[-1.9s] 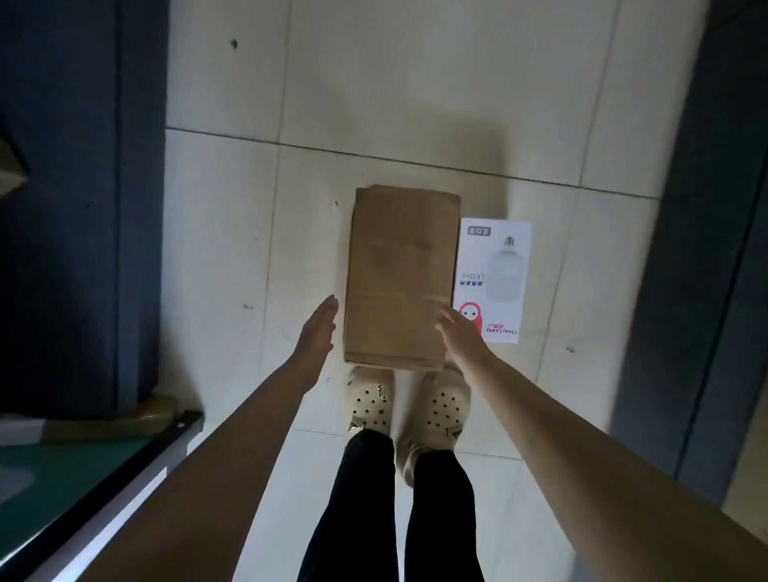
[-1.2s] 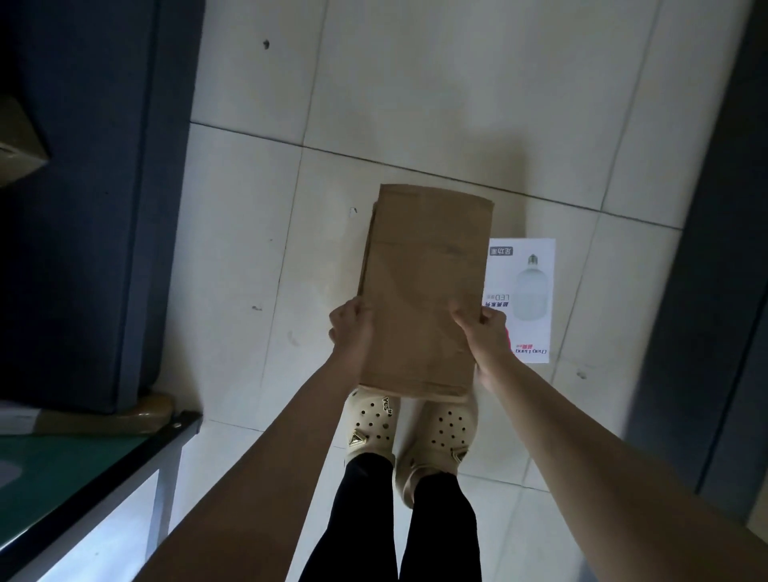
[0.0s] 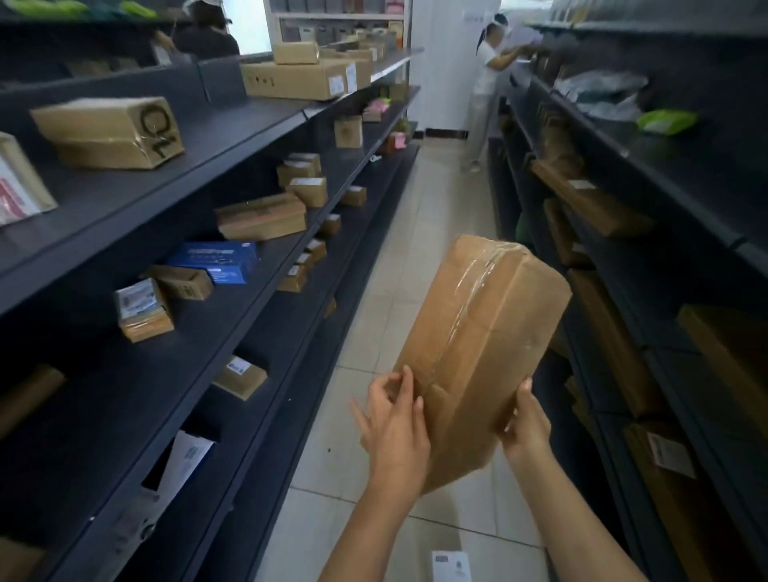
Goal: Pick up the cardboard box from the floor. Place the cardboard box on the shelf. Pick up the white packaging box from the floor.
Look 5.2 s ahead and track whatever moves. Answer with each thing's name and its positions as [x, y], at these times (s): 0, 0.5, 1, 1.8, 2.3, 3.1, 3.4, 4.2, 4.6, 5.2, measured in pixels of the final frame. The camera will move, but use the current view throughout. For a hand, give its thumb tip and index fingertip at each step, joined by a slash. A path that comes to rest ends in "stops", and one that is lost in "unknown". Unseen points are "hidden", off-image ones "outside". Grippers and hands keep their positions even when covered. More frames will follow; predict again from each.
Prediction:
brown cardboard box: [474, 354] [484, 331] [493, 310] [472, 189] [543, 146] [669, 130] stops

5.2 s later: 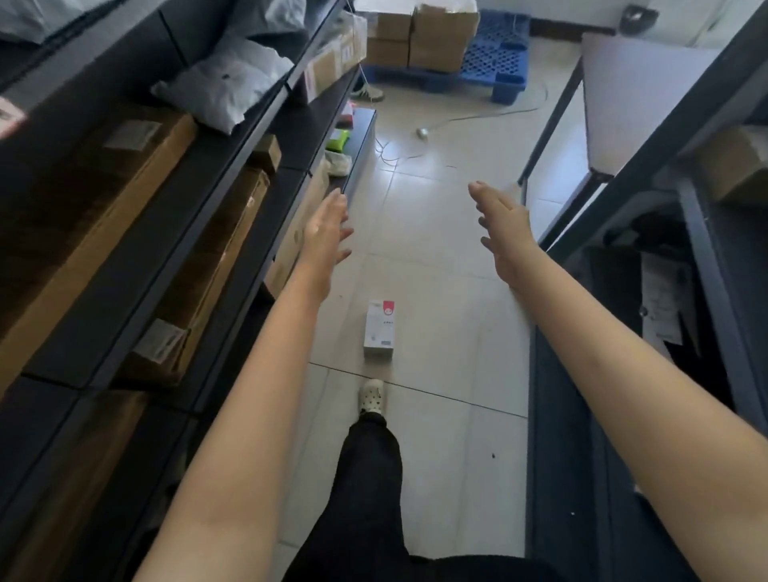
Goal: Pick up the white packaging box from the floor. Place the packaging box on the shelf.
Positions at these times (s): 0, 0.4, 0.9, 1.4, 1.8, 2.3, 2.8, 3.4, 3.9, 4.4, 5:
white and pink LED bulb box: [379, 328] [379, 328] [379, 328] [381, 326] [382, 291] [378, 166] [294, 132] [152, 279] outside [117, 478] outside
left hand: [343, 199]/[339, 191] [340, 208]/[335, 214] [359, 298]/[356, 306] [369, 310]/[377, 321] [363, 275]/[369, 286] [343, 136]/[352, 162] [238, 114]/[277, 107] [160, 306]/[145, 291] outside outside outside
right hand: [469, 186]/[472, 186] [432, 200]/[439, 205] [409, 282]/[414, 285] [390, 303]/[388, 311] [392, 260]/[389, 276] [386, 144]/[387, 167] [332, 164]/[318, 106] [265, 237]/[204, 224] outside outside/[2, 502] outside

